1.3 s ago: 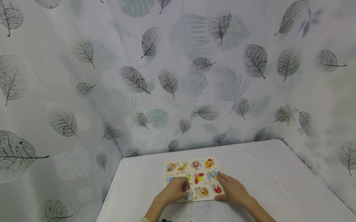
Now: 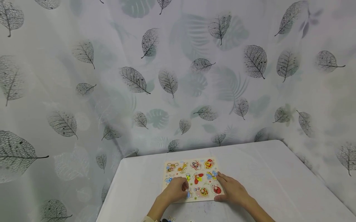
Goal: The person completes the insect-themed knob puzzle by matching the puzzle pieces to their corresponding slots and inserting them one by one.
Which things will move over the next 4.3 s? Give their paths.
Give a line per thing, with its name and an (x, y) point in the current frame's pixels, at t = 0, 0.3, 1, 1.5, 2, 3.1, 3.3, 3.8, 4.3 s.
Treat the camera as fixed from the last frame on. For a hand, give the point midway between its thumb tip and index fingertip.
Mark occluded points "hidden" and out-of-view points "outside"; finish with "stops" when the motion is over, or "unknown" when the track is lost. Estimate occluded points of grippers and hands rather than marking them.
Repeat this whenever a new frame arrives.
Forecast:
left hand: (189, 191) (187, 194) (194, 220) outside outside (185, 186) (184, 182) (183, 180) (185, 179)

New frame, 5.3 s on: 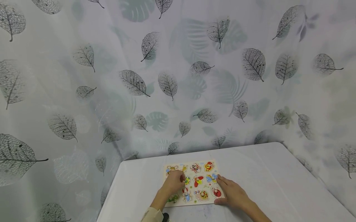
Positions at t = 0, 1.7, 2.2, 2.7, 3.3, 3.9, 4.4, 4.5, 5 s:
blue mosquito puzzle piece: hidden hidden hidden hidden (166, 202) (169, 190) (170, 184) stops

